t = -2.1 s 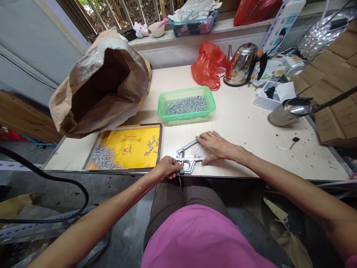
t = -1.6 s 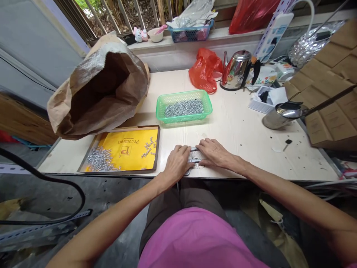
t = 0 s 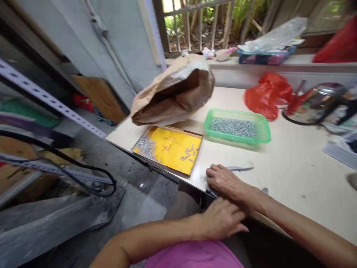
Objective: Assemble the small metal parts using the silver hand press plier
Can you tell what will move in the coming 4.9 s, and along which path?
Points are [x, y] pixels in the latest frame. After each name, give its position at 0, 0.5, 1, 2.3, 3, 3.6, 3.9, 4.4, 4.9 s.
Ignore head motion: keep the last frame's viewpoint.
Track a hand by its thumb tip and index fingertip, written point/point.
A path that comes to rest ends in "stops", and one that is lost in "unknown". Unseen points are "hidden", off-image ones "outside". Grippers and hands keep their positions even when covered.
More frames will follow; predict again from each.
silver hand press plier: [228, 179] [223, 184] [223, 184] [226, 178] [226, 178] [226, 178] [235, 179] [237, 177] [225, 173]
left hand: [248, 234]/[245, 216] [160, 159]/[156, 160] [157, 159]/[158, 158] [216, 183]/[210, 186] [217, 184]/[210, 187] [219, 182]/[213, 180] [231, 187]/[238, 170] [235, 182]/[232, 177] [241, 196]/[244, 185]
right hand: [208, 184]/[211, 188] [236, 122]/[238, 114] [247, 173]/[242, 157] [239, 188]/[235, 187] [237, 191]/[235, 162] [239, 186]/[235, 170] [240, 189]/[236, 167] [241, 182]/[242, 182] [245, 176]/[240, 169]

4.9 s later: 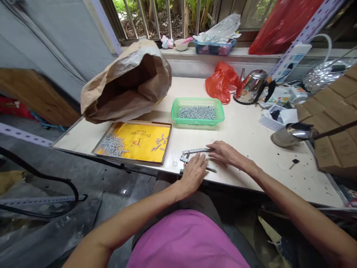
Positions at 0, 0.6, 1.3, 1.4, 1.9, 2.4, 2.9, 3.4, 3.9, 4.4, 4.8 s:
silver hand press plier: [194, 156] [196, 159] [185, 163] [185, 163] [185, 163] [185, 163] [188, 158] [195, 159] stops
left hand: [207, 171]/[209, 162] [218, 193]/[214, 170] [149, 154]/[152, 152] [130, 152]/[132, 151] [127, 151]/[129, 153] [144, 149]/[148, 147] [168, 157]/[169, 157] [186, 162]/[183, 166] [188, 167]/[182, 169] [187, 167]/[180, 171] [186, 165]/[179, 172]
right hand: [209, 154]/[206, 150] [185, 171]/[186, 172] [197, 105]/[197, 99] [203, 110]/[202, 101] [178, 140]/[175, 138] [155, 141]/[150, 141] [197, 161]/[193, 157] [210, 165]/[204, 167] [208, 167]/[204, 166] [204, 168]/[200, 145] [204, 166]/[201, 149]

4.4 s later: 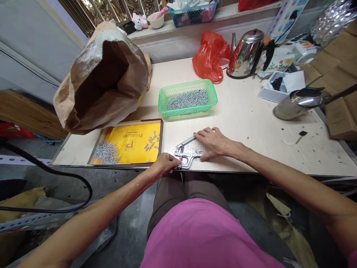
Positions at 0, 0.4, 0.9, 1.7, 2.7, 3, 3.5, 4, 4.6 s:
silver hand press plier: [189, 153] [189, 153] [199, 149] [189, 152] [184, 160] [184, 160] [188, 154] [192, 152] [192, 152]
left hand: [183, 162]/[176, 168] [182, 161]/[176, 169] [198, 157]/[200, 144] [205, 167]/[207, 158] [107, 150]/[110, 151] [111, 147]/[111, 151] [171, 158]/[171, 158] [185, 159]/[182, 163] [186, 162]/[179, 167]
right hand: [201, 160]/[194, 137] [201, 157]/[195, 141] [201, 158]/[198, 140] [205, 141]/[204, 140] [179, 102]/[181, 100] [190, 133]/[189, 128] [204, 157]/[203, 159] [208, 154]/[205, 156] [210, 153]/[207, 156]

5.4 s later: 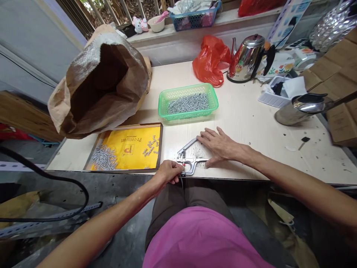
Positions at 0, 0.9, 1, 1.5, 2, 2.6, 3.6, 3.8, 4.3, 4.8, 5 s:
silver hand press plier: [191, 157] [200, 155] [202, 154] [203, 157] [198, 156] [186, 159] [187, 170] [186, 167] [190, 158] [193, 158] [193, 158]
left hand: [185, 168]/[182, 174] [197, 164]/[197, 150] [200, 163]/[202, 149] [202, 161]/[200, 156] [200, 165]/[204, 158] [212, 181]/[212, 169] [109, 156]/[112, 160] [109, 155]/[113, 158] [141, 157]/[142, 158] [184, 168]/[183, 172] [185, 168]/[182, 173]
right hand: [204, 164]/[197, 137] [206, 162]/[205, 151] [208, 165]/[205, 150] [209, 160]/[209, 158] [209, 165]/[207, 152] [184, 167]/[184, 169] [188, 144]/[187, 136] [198, 174]/[194, 167] [207, 162]/[205, 164] [211, 162]/[207, 163] [212, 162]/[207, 164]

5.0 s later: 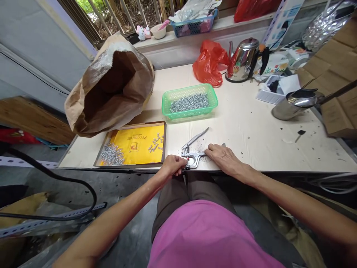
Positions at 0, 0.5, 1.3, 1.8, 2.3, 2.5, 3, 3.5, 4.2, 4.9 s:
silver hand press plier: [196, 152] [196, 152] [195, 151] [204, 148] [200, 148] [194, 151] [193, 152] [189, 158] [193, 152] [195, 153]
left hand: [188, 162]/[185, 166] [189, 162]/[186, 166] [190, 159]/[186, 163] [204, 154]/[202, 146] [204, 157]/[205, 149] [210, 167]/[211, 156] [216, 190]/[214, 180] [117, 152]/[120, 156] [158, 147]/[158, 149] [189, 161]/[183, 167]
right hand: [213, 155]/[209, 157] [213, 155]/[209, 157] [207, 155]/[206, 143] [209, 154]/[209, 146] [208, 157]/[206, 144] [208, 147]/[204, 141] [186, 164]/[188, 165] [183, 108]/[183, 105] [206, 158]/[204, 158] [208, 158]/[207, 159]

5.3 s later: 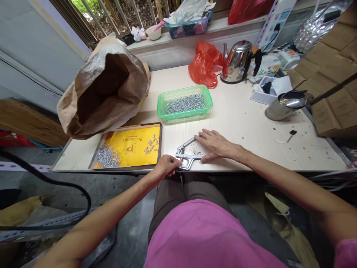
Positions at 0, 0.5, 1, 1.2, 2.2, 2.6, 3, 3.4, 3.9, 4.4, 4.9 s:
silver hand press plier: [189, 153] [190, 153] [197, 150] [197, 150] [187, 154] [187, 162] [187, 162] [187, 162] [187, 162] [186, 156] [189, 154]
left hand: [183, 163]/[179, 168] [186, 160]/[183, 158] [197, 155]/[196, 149] [198, 154]/[196, 151] [182, 185]/[183, 180] [115, 159]/[118, 160] [118, 157]/[119, 158] [110, 155]/[114, 155] [113, 157]/[114, 158] [156, 155]/[156, 157] [181, 163]/[176, 168]
right hand: [202, 162]/[196, 138] [201, 156]/[199, 145] [201, 154]/[201, 148] [199, 153]/[201, 152] [176, 171]/[178, 171] [175, 107]/[173, 100] [186, 123]/[182, 108] [197, 135]/[192, 122] [199, 145]/[192, 134] [199, 161]/[197, 161] [201, 159]/[200, 160]

